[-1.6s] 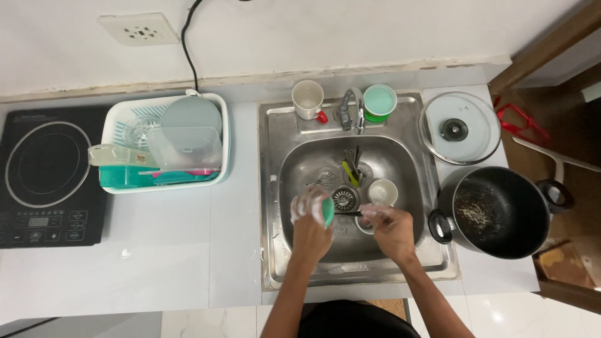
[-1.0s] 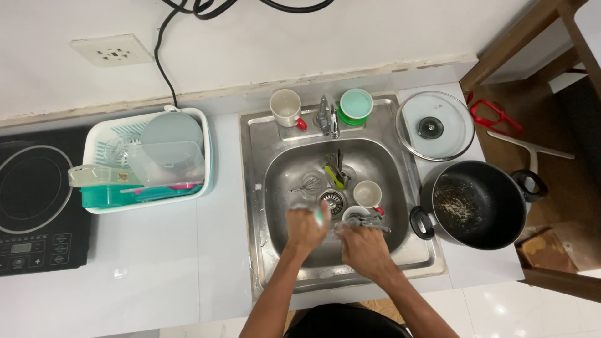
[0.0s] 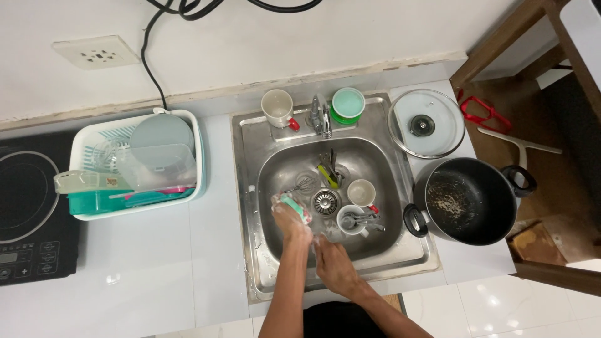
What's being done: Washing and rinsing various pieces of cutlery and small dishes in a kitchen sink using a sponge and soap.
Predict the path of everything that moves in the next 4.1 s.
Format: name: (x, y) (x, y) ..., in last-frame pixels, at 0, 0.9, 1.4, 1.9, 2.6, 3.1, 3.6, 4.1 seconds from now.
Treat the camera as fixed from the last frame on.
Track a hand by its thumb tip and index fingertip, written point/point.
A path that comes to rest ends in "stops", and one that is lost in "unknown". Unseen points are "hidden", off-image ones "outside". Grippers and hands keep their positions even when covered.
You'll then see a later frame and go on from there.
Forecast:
green sponge: (293, 207) (299, 207) (272, 173) (292, 206) (330, 218) (326, 228) (309, 240) (297, 244)
metal fork: (312, 233) (317, 235) hidden hidden (326, 203) (330, 207) (381, 174) hidden
left hand: (278, 199)/(294, 197) (295, 189)/(302, 188) (298, 201)/(292, 195) (301, 196)/(314, 197) (327, 212)/(336, 222) (322, 229)/(325, 237) (312, 241)/(310, 240) (299, 246)/(301, 250)
right hand: (316, 245)/(316, 242) (324, 235)/(322, 250) unknown

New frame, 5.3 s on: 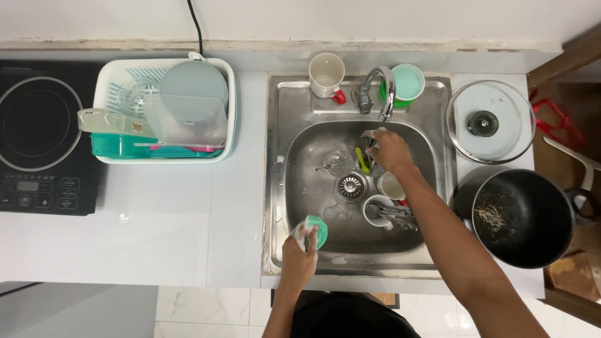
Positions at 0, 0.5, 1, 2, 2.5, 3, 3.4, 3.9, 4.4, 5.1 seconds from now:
green sponge: (316, 231) (320, 237) (321, 237) (325, 236) (333, 235) (371, 214) (353, 199) (345, 204) (332, 192) (348, 183)
bunch of metal spoons and forks: (368, 146) (375, 155) (376, 154) (383, 153) (404, 147) (371, 196) (369, 195) (379, 179) (380, 139) (369, 176)
left hand: (315, 229)/(318, 234) (320, 234)/(321, 233) (321, 235)/(322, 238) (324, 234)/(324, 232) (332, 231)/(337, 225) (368, 184)/(382, 190) (367, 197)/(372, 204) (359, 214)/(349, 192) (343, 199)/(342, 190) (337, 177)/(346, 163)
right hand: (369, 151)/(365, 133) (381, 145)/(376, 143) (382, 141)/(378, 140) (389, 144)/(389, 143) (418, 144)/(420, 144) (400, 197)/(403, 200) (377, 196)/(373, 193) (383, 158)/(370, 164) (356, 140)/(364, 143) (363, 184)/(365, 195)

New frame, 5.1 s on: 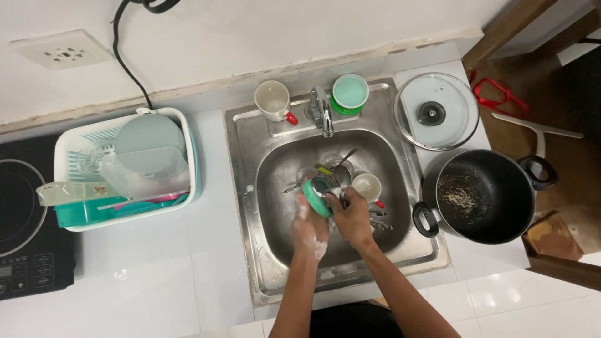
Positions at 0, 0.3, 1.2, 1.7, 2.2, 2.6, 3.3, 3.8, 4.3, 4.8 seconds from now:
green sponge: (316, 198) (320, 199) (347, 86) (356, 158) (326, 200) (277, 194) (295, 205) (320, 219) (293, 202) (304, 215)
bunch of metal spoons and forks: (333, 187) (340, 193) (361, 214) (356, 209) (334, 208) (319, 210) (315, 226) (330, 229) (325, 218) (322, 213)
left hand: (303, 195)/(311, 179) (322, 194)/(328, 203) (342, 94)/(346, 85) (366, 149)/(364, 149) (334, 203)/(324, 207) (265, 183)/(270, 177) (302, 193)/(309, 205) (333, 220)/(325, 229) (277, 184)/(298, 183) (293, 199)/(307, 200)
right hand: (333, 195)/(337, 205) (336, 205)/(341, 218) (364, 226)/(362, 242) (364, 223)/(364, 235) (336, 220)/(337, 223) (330, 218)/(330, 221) (325, 227)/(323, 253) (332, 237)/(338, 255) (330, 228)/(328, 245) (318, 227)/(321, 233)

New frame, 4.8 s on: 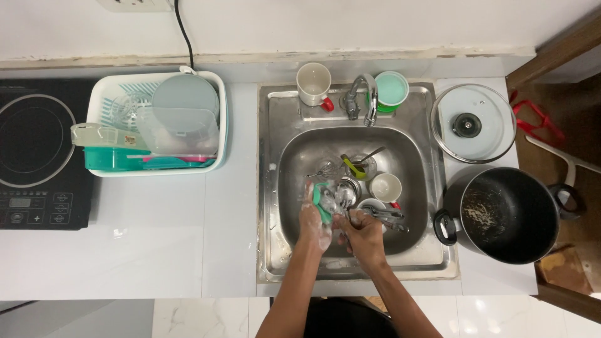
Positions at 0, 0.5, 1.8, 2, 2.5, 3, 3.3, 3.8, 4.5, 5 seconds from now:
green sponge: (321, 202) (317, 205) (331, 215) (317, 200) (328, 198) (308, 185) (330, 204) (324, 193) (333, 209) (310, 189)
bunch of metal spoons and forks: (342, 203) (339, 218) (361, 205) (349, 212) (351, 209) (341, 202) (363, 208) (355, 210) (354, 213) (339, 215)
left hand: (315, 184)/(326, 188) (310, 195)/(324, 194) (321, 188)/(336, 194) (303, 186)/(319, 186) (343, 197)/(336, 192) (302, 169)/(314, 167) (319, 179)/(330, 182) (339, 183)/(331, 191) (326, 185)/(335, 186) (306, 176)/(322, 191)
right hand: (336, 216)/(336, 222) (341, 225)/(345, 221) (344, 221)/(351, 229) (337, 226)/(344, 238) (361, 227)/(357, 220) (357, 224)/(357, 228) (353, 224)/(364, 236) (362, 227)/(367, 247) (352, 231)/(351, 247) (342, 236)/(333, 245)

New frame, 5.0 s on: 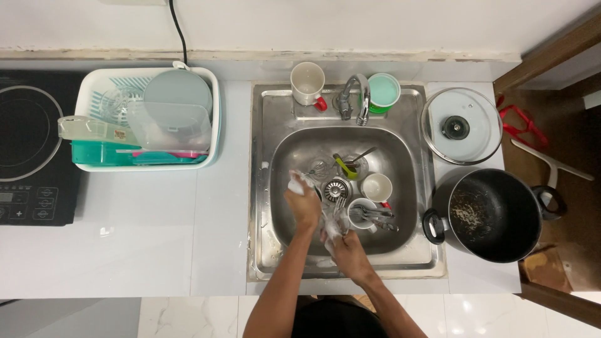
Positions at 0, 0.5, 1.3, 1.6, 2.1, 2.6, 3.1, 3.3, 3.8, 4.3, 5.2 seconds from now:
green sponge: (302, 188) (320, 196) (311, 201) (303, 195) (328, 221) (290, 202) (310, 220) (310, 220) (315, 210) (340, 207) (304, 191)
bunch of metal spoons and forks: (331, 214) (352, 218) (345, 216) (344, 214) (343, 212) (356, 215) (375, 212) (372, 214) (372, 216) (354, 225) (327, 217)
left hand: (299, 175)/(314, 190) (325, 189)/(327, 189) (319, 188)/(318, 191) (314, 191)/(311, 187) (333, 206)/(336, 205) (303, 197)/(301, 197) (323, 217)/(319, 218) (323, 215)/(317, 216) (314, 198)/(315, 197) (357, 206)/(346, 209) (308, 187)/(299, 188)
right hand: (333, 234)/(325, 243) (348, 229)/(346, 241) (350, 231)/(345, 243) (351, 232)/(345, 244) (350, 231)/(346, 245) (362, 234)/(358, 245) (387, 222)/(392, 226) (382, 221)/(389, 222) (383, 223)/(384, 224) (353, 234)/(356, 237) (332, 232)/(327, 236)

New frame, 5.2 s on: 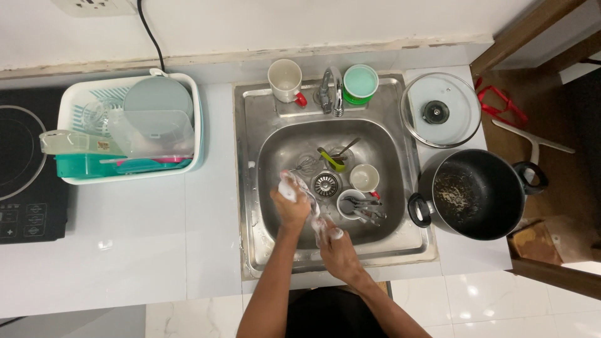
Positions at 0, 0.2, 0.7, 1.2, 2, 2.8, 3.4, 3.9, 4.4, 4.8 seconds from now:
green sponge: (292, 188) (274, 177) (297, 198) (318, 197) (320, 208) (329, 208) (296, 202) (300, 231) (316, 208) (323, 200)
bunch of metal spoons and forks: (315, 211) (321, 207) (332, 202) (329, 208) (345, 219) (340, 209) (349, 219) (360, 208) (352, 203) (335, 220)
left hand: (296, 183)/(287, 185) (275, 173)/(271, 179) (300, 189)/(297, 185) (288, 186)/(305, 184) (311, 197)/(317, 192) (324, 208)/(325, 205) (295, 199)/(295, 196) (306, 226)/(299, 225) (308, 205)/(316, 203) (331, 211)/(323, 215)
right hand: (321, 226)/(317, 230) (328, 221)/(329, 238) (334, 219)/(334, 232) (331, 222)/(328, 230) (337, 223)/(331, 225) (343, 219)/(343, 232) (352, 235)/(354, 237) (358, 227)/(365, 223) (354, 224)/(349, 221) (341, 231)/(335, 238)

